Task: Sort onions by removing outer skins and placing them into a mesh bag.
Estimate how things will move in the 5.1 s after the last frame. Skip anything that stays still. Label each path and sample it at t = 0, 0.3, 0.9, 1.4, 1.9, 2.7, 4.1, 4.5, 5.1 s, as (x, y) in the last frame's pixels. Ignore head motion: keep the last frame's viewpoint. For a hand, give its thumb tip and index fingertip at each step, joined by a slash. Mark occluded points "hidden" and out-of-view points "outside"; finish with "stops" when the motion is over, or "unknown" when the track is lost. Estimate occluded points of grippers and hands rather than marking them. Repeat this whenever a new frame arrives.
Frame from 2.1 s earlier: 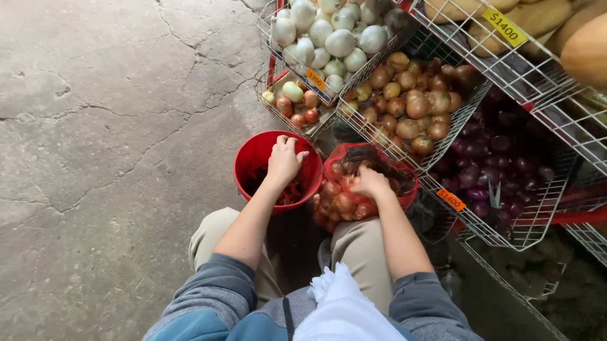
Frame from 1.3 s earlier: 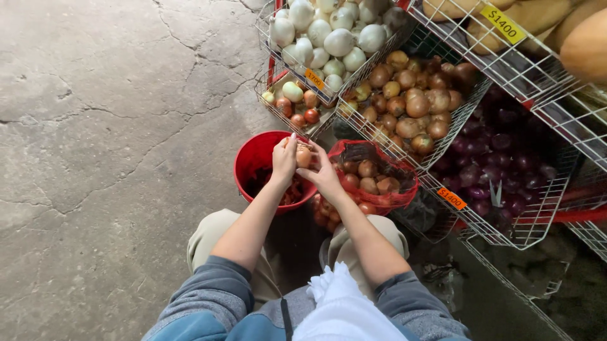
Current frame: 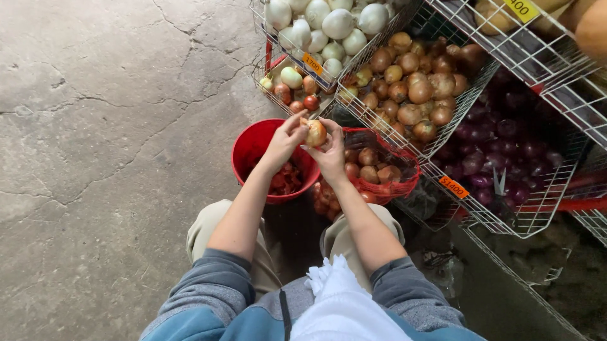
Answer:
left hand: (307, 129)/(303, 111) (311, 131)/(314, 119) (293, 119)/(307, 123) (311, 131)/(310, 125) (314, 139)/(310, 123) (307, 130)/(313, 122) (300, 146)/(289, 139) (302, 146)/(291, 139) (308, 141)/(301, 138)
right hand: (305, 147)/(321, 119) (305, 146)/(320, 120) (302, 144)/(313, 117) (299, 148)/(315, 118) (305, 147)/(316, 117) (302, 151)/(314, 120) (340, 162)/(342, 153) (335, 147)/(335, 150) (337, 154)/(354, 143)

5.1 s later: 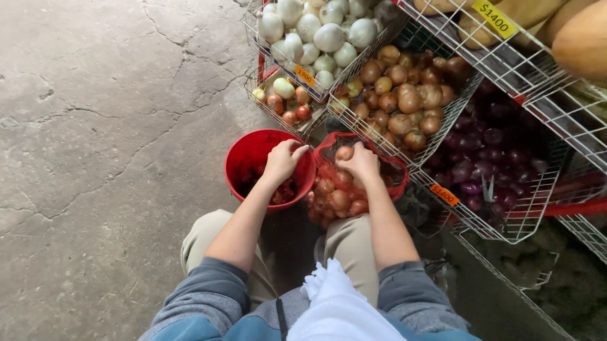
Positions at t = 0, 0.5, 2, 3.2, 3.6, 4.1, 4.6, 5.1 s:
pinkish brown onion: (345, 154) (317, 136) (308, 133) (314, 132) (315, 135) (315, 142) (315, 142) (309, 146)
left hand: (306, 148)/(300, 145) (313, 139)/(319, 132) (314, 146)/(307, 115) (317, 149)/(314, 115) (320, 150)/(315, 115) (320, 161)/(310, 124) (303, 135)/(315, 137) (303, 134)/(311, 141)
right hand: (335, 160)/(352, 149) (310, 150)/(321, 119) (322, 138)/(319, 121) (323, 122)/(306, 120) (320, 128)/(309, 128) (315, 144)/(311, 131) (304, 156)/(316, 124) (298, 161)/(310, 128)

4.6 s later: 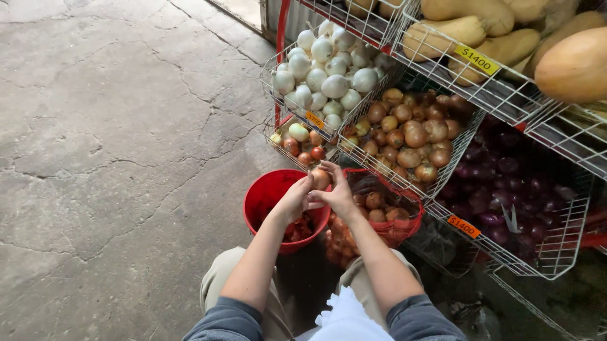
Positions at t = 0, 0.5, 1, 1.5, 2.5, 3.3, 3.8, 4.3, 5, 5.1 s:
pinkish brown onion: (320, 179) (316, 183) (312, 184) (394, 139) (439, 166) stops
tan onion: hidden hidden hidden hidden hidden (365, 192) (328, 174) (318, 175) (319, 179) (318, 180)
left hand: (309, 173)/(322, 175) (310, 173)/(319, 179) (308, 171)/(317, 177) (309, 178)/(308, 180) (312, 187)/(306, 181) (324, 186)/(319, 173) (323, 183)/(321, 159) (305, 167)/(316, 173) (309, 168)/(323, 173) (310, 169)/(323, 174)
right hand: (310, 193)/(320, 162) (304, 197)/(315, 167) (300, 201)/(311, 169) (368, 160)/(400, 141) (366, 209)/(373, 193) (356, 205)/(375, 185) (350, 164)/(318, 168) (331, 171)/(330, 173) (337, 175)/(332, 159) (328, 186)/(332, 156)

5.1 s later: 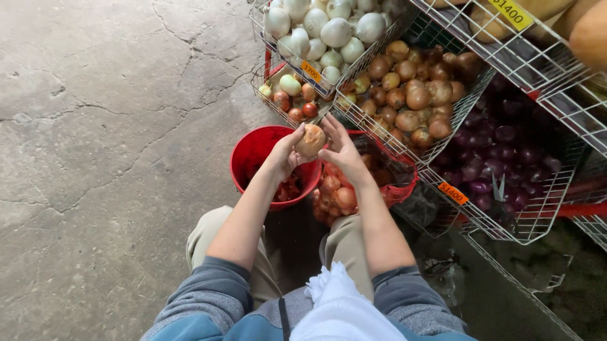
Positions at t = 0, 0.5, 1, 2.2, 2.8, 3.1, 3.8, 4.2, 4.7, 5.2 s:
tan onion: (310, 140) (356, 113) hidden hidden hidden hidden hidden hidden hidden hidden
loose onion skin: hidden hidden hidden hidden (353, 118) (289, 156) hidden hidden hidden hidden
left hand: (301, 127)/(316, 133) (296, 129)/(305, 142) (297, 137)/(297, 139) (297, 137)/(297, 138) (290, 130)/(291, 132) (261, 128)/(252, 126) (271, 133)/(259, 131) (274, 134)/(262, 131) stops
right hand: (322, 148)/(327, 114) (362, 120)/(353, 114) (351, 179)/(353, 174) (362, 178)/(361, 170) (376, 119)/(341, 118) (350, 130)/(361, 113) (341, 179)/(341, 178) (336, 185)/(340, 181) stops

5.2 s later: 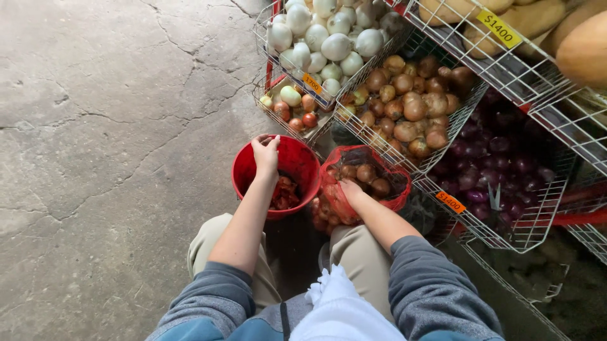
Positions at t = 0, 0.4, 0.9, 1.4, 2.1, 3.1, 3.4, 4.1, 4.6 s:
large brown onion: hidden (355, 183) (314, 139) (316, 140) (291, 144) (299, 148) (300, 149) (330, 138) hidden
left hand: (277, 137)/(267, 134) (281, 132)/(277, 130) (285, 128)/(304, 124) (298, 139)/(308, 119) (286, 131)/(281, 122) (312, 157)/(306, 132) (317, 154)/(304, 139) (267, 128)/(275, 128) (276, 137)/(268, 131)
right hand: (339, 188)/(339, 183) (355, 195)/(360, 171) (303, 158)/(325, 122) (343, 132)/(309, 133) (290, 161)/(303, 127) (320, 143)/(294, 145) (322, 141)/(292, 145) (348, 133)/(330, 129) (344, 183)/(349, 176)

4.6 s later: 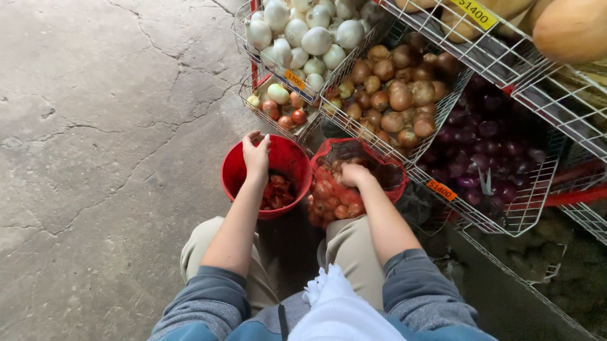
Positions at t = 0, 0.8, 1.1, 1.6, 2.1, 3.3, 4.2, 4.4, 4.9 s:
brown onion with pointed stem: hidden hidden (343, 174) (312, 125) (290, 140) hidden hidden hidden hidden
round brown onion: hidden hidden hidden hidden hidden hidden hidden (355, 178) (321, 133)
left hand: (267, 136)/(259, 132) (271, 138)/(262, 133) (270, 136)/(266, 132) (278, 125)/(297, 123) (277, 126)/(288, 121) (278, 138)/(275, 134) (280, 140)/(277, 136) (280, 140)/(279, 136) (291, 138)/(298, 122)
right hand: (339, 178)/(344, 171) (336, 171)/(341, 168) (342, 180)/(346, 161) (330, 125)/(304, 123) (293, 147)/(306, 120) (349, 170)/(348, 163) (359, 167)/(361, 157) (352, 182)/(361, 161) (340, 132)/(316, 130)

